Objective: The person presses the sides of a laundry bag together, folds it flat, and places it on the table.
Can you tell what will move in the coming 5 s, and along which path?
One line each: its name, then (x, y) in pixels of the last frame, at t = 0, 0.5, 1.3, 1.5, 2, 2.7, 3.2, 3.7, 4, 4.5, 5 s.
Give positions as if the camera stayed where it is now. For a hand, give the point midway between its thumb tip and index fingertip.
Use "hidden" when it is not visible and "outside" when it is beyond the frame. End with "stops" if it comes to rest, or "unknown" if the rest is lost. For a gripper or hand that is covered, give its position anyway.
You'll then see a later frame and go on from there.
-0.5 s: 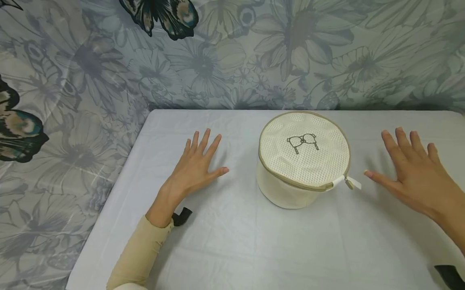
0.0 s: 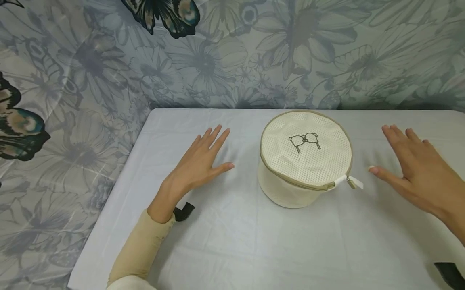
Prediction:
round white mesh laundry bag: (304, 157) (304, 157) (304, 157) (304, 157) (304, 158) (300, 159) (300, 160) (299, 163) (298, 165) (295, 168) (295, 169)
left hand: (237, 147) (245, 144) (263, 142) (268, 141) (274, 144) (277, 148) (279, 150) (280, 153) (280, 155) unknown
right hand: (385, 147) (386, 146) (365, 147) (361, 147) (351, 149) (345, 158) (342, 162) (339, 166) (337, 169) stops

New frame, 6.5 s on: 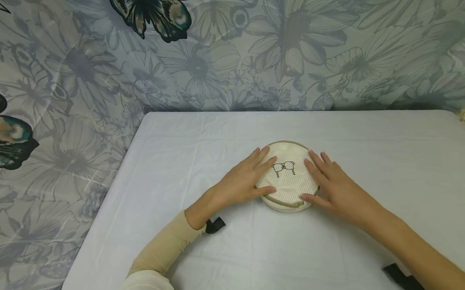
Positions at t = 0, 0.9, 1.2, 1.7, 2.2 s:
left hand: (282, 173) (292, 184) stops
right hand: (310, 180) (300, 183) (299, 184) unknown

